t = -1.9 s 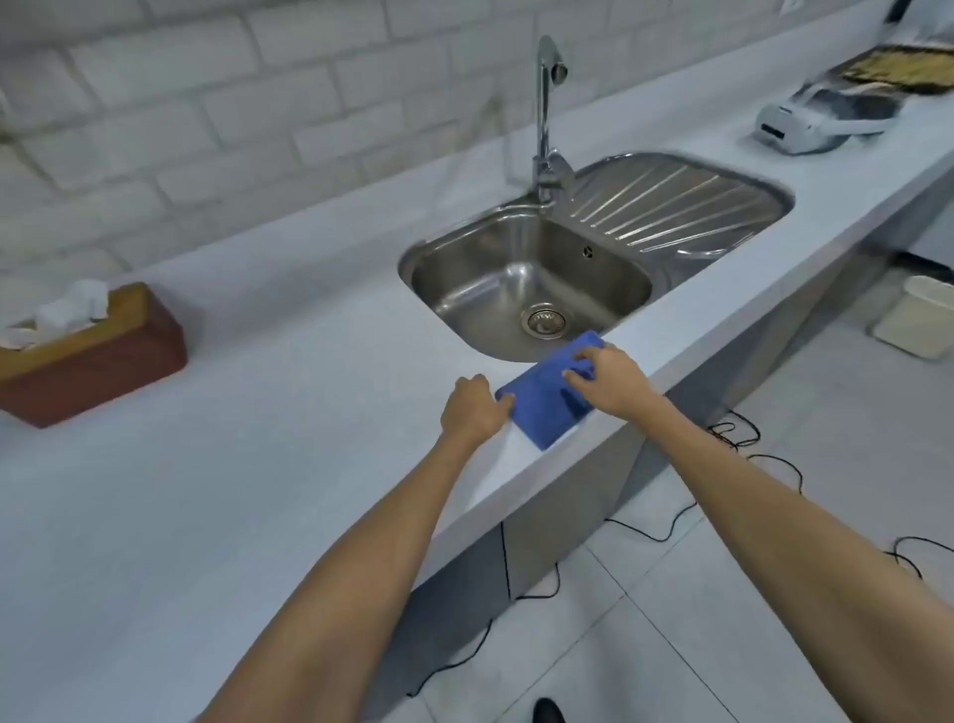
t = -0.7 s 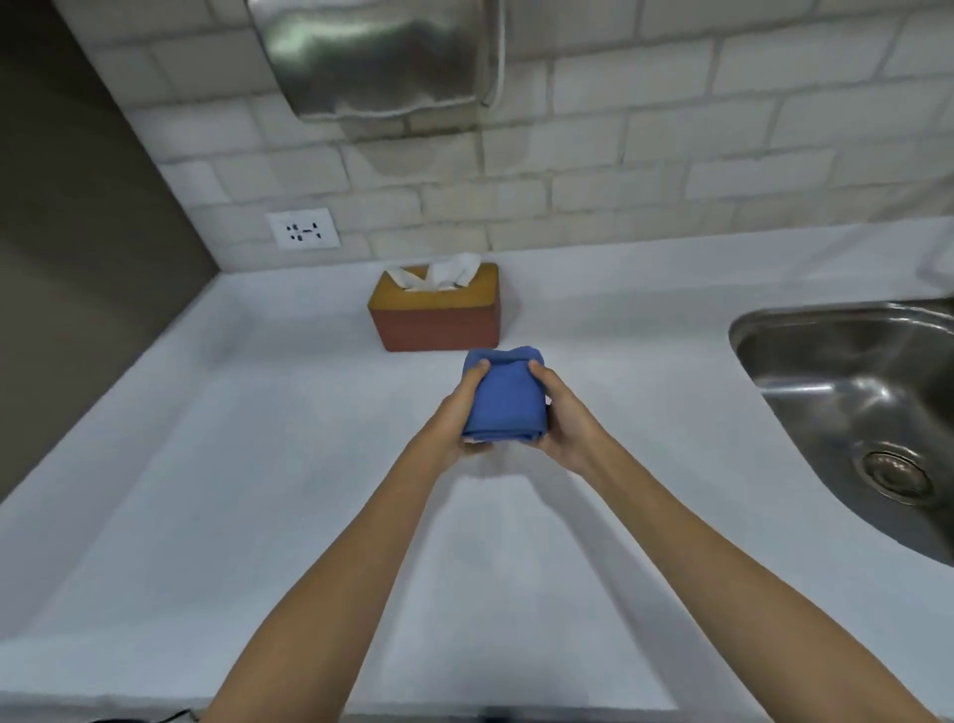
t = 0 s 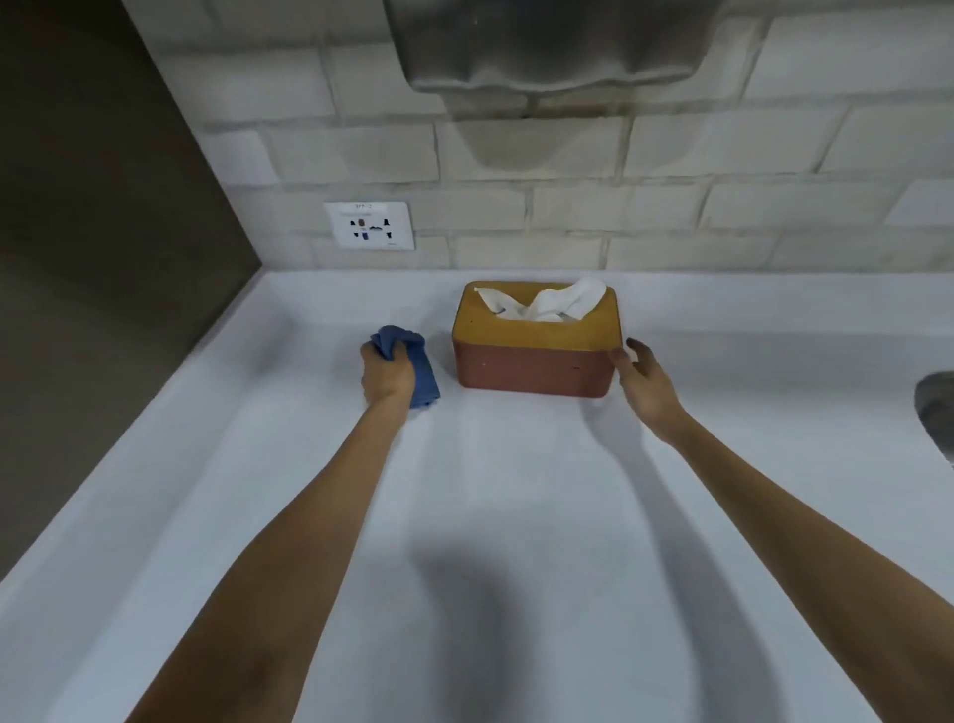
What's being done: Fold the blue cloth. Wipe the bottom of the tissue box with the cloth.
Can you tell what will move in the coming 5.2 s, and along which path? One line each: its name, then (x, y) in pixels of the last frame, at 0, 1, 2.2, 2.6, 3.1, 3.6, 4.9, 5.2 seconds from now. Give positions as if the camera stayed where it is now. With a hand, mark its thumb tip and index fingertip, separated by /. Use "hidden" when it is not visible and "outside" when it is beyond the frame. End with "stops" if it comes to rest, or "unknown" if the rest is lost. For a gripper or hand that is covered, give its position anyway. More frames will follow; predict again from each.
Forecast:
blue cloth: (410, 362) (433, 408) (434, 366) (440, 411) (451, 370) (454, 366) (480, 365) (495, 396)
red tissue box with yellow lid: (537, 340) (540, 404) (550, 397) (547, 403) (548, 403) (546, 400) stops
left hand: (397, 346)/(386, 347) (427, 364)/(425, 379) (457, 356)/(444, 367) (452, 406)/(414, 371) (465, 376)/(437, 334) (476, 375)/(456, 340) (499, 389)/(500, 361) (540, 421)/(530, 387)
right hand: (612, 342)/(626, 337) (632, 375)/(629, 381) (617, 355)/(586, 372) (621, 363)/(584, 377) (622, 364)/(585, 377) (618, 363)/(590, 373) stops

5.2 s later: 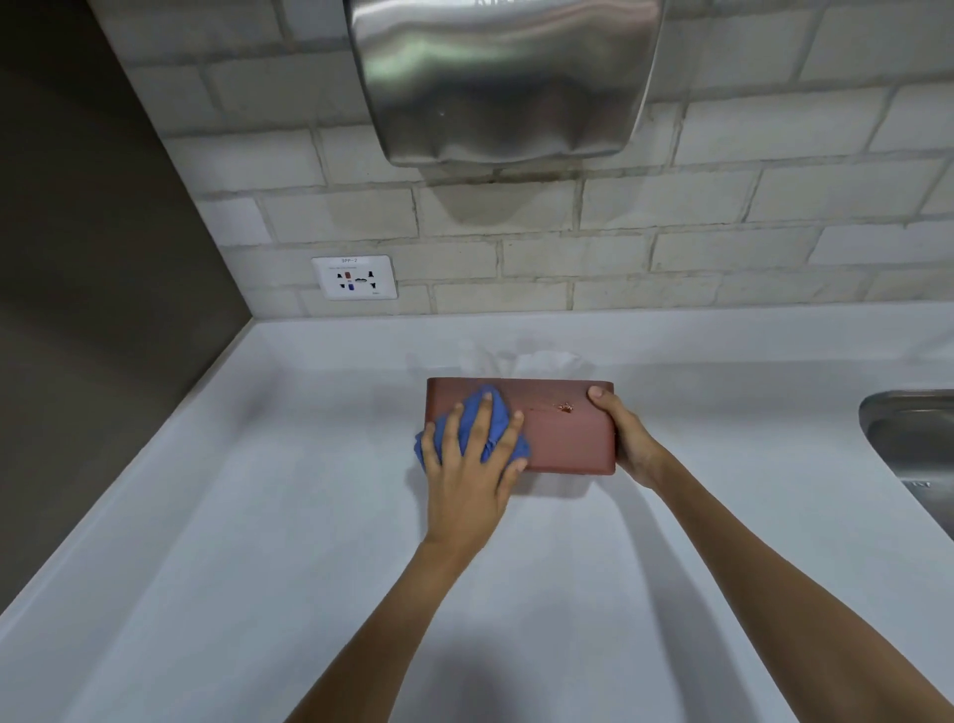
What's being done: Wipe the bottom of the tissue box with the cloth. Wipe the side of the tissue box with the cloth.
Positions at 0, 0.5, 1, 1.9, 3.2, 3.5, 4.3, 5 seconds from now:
blue cloth: (474, 428) (505, 441) (515, 440) (549, 427) (552, 446) (452, 392) (480, 442) (430, 457)
red tissue box with yellow lid: (522, 425) (517, 423) (514, 420) (508, 419) (509, 414) (509, 413) (505, 420) (496, 438)
left hand: (516, 449)/(506, 418) (535, 463)/(523, 435) (547, 459)/(531, 426) (577, 439)/(563, 407) (574, 457)/(556, 415) (469, 386)/(439, 363) (533, 429)/(452, 408) (442, 457)/(407, 433)
right hand: (582, 391)/(564, 406) (580, 389)/(563, 406) (581, 391)/(567, 403) (576, 390)/(562, 404) (576, 391)/(564, 405) (572, 395)/(568, 404) (539, 426)/(590, 400) (500, 511)/(532, 469)

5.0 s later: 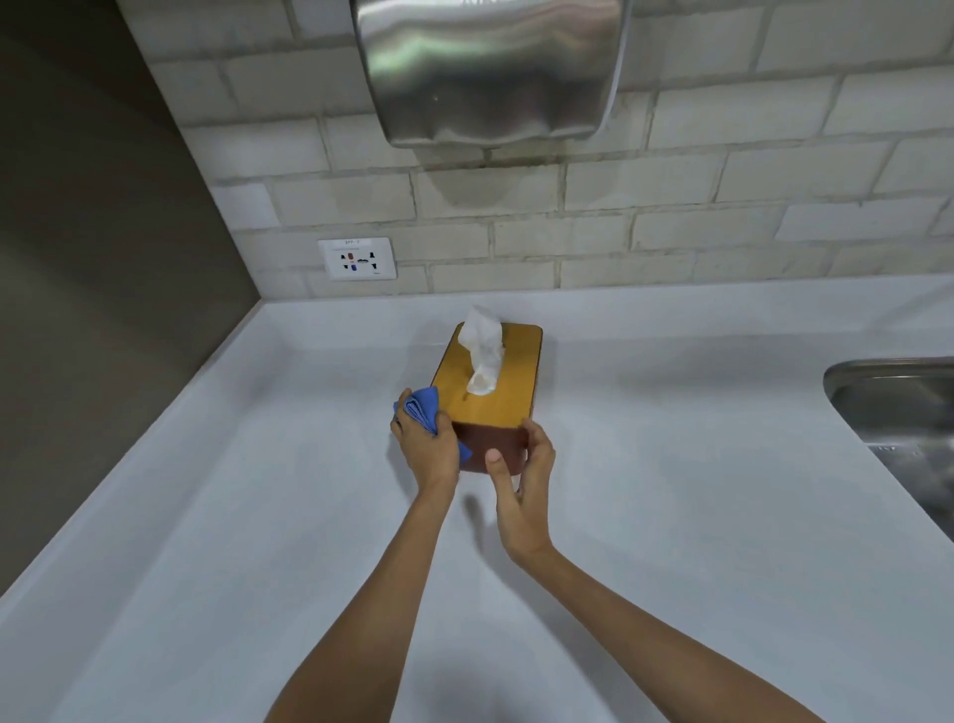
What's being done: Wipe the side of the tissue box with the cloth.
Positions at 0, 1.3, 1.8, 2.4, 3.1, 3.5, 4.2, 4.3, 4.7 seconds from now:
blue cloth: (428, 414) (435, 427) (425, 411) (422, 396) (430, 356) (433, 397) (445, 355) (455, 370) (455, 353)
red tissue box with yellow lid: (487, 394) (491, 380) (507, 389) (514, 386) stops
left hand: (439, 413)/(407, 394) (433, 391)/(434, 409) (420, 359)/(429, 394) (427, 342)/(436, 380) (442, 351)/(421, 323) (441, 408)/(430, 371) (469, 374)/(464, 344) (483, 399)/(482, 366) (487, 370)/(474, 327)
right hand: (490, 452)/(520, 420) (560, 349)/(553, 359) (567, 332)/(576, 360) (574, 334)/(558, 361) (569, 346)/(552, 361) (571, 346)/(550, 360) (572, 348)/(553, 371) stops

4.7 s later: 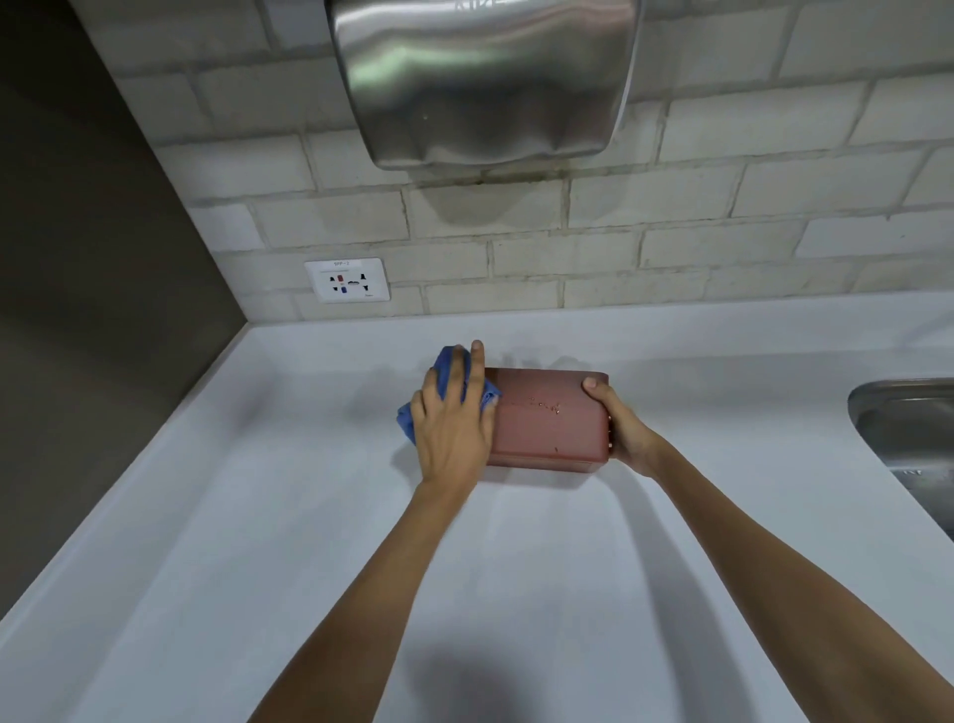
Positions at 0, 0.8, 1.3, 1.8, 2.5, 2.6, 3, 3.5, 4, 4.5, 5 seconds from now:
blue cloth: (452, 389) (452, 411) (461, 408) (482, 418) (491, 393) (528, 396) (562, 429) (454, 383) (522, 432) (481, 466) (514, 495)
red tissue box with yellow lid: (519, 417) (516, 418) (512, 415) (508, 413) (511, 409) (509, 407) (510, 408) (513, 410) (510, 400) (521, 410) (517, 409)
left hand: (487, 407)/(472, 360) (479, 423)/(468, 394) (486, 421)/(478, 386) (511, 434)/(496, 400) (520, 396)/(494, 365) (560, 415)/(539, 377) (582, 466)/(587, 420) (474, 378)/(446, 355) (541, 438)/(512, 395) (494, 438)/(451, 442) (497, 454)/(501, 461)
right hand: (582, 380)/(564, 404) (576, 388)/(565, 406) (576, 387)/(563, 408) (571, 390)/(561, 410) (574, 392)/(563, 407) (591, 384)/(559, 405) (583, 384)/(560, 407) (575, 389)/(562, 405) (565, 406)/(570, 411) (524, 445)/(577, 428) (545, 454)/(573, 439)

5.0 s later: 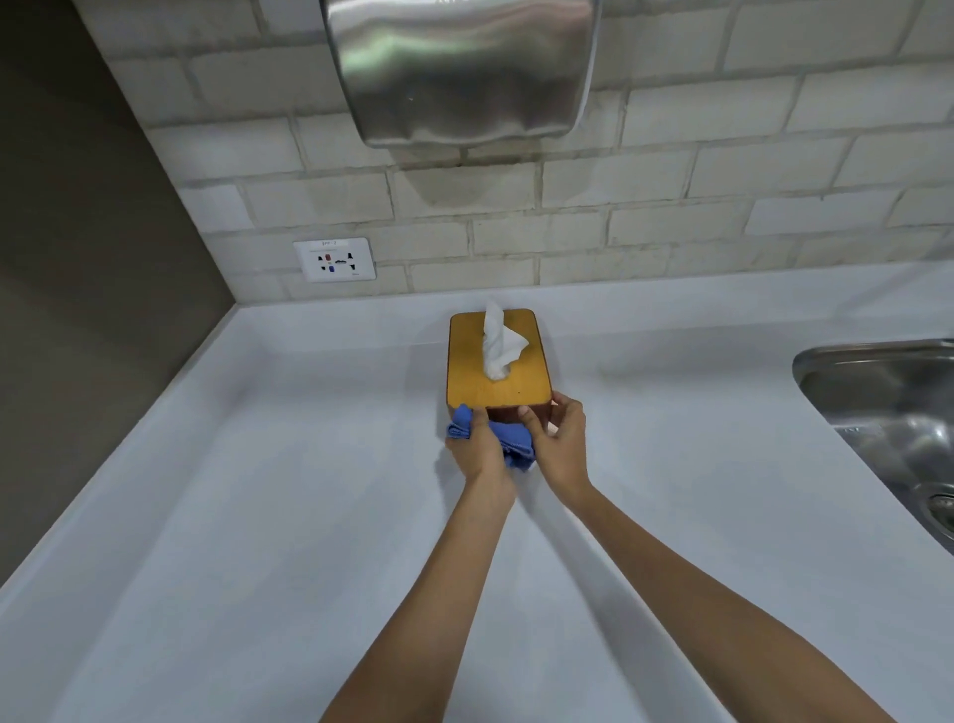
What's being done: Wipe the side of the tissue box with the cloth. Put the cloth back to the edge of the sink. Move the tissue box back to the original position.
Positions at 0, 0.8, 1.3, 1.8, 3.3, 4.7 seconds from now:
blue cloth: (496, 438) (653, 513) (946, 632) outside outside hidden
red tissue box with yellow lid: (498, 373) (498, 384) (498, 384) (498, 384) (498, 384) (484, 350)
left hand: (481, 409)/(484, 419) (601, 462)/(621, 472) (771, 524)/(733, 527) outside (607, 471)/(610, 475) (407, 314)/(412, 329)
right hand: (524, 409)/(549, 397) (641, 453)/(648, 468) outside outside (766, 438)/(751, 432) (545, 328)/(557, 336)

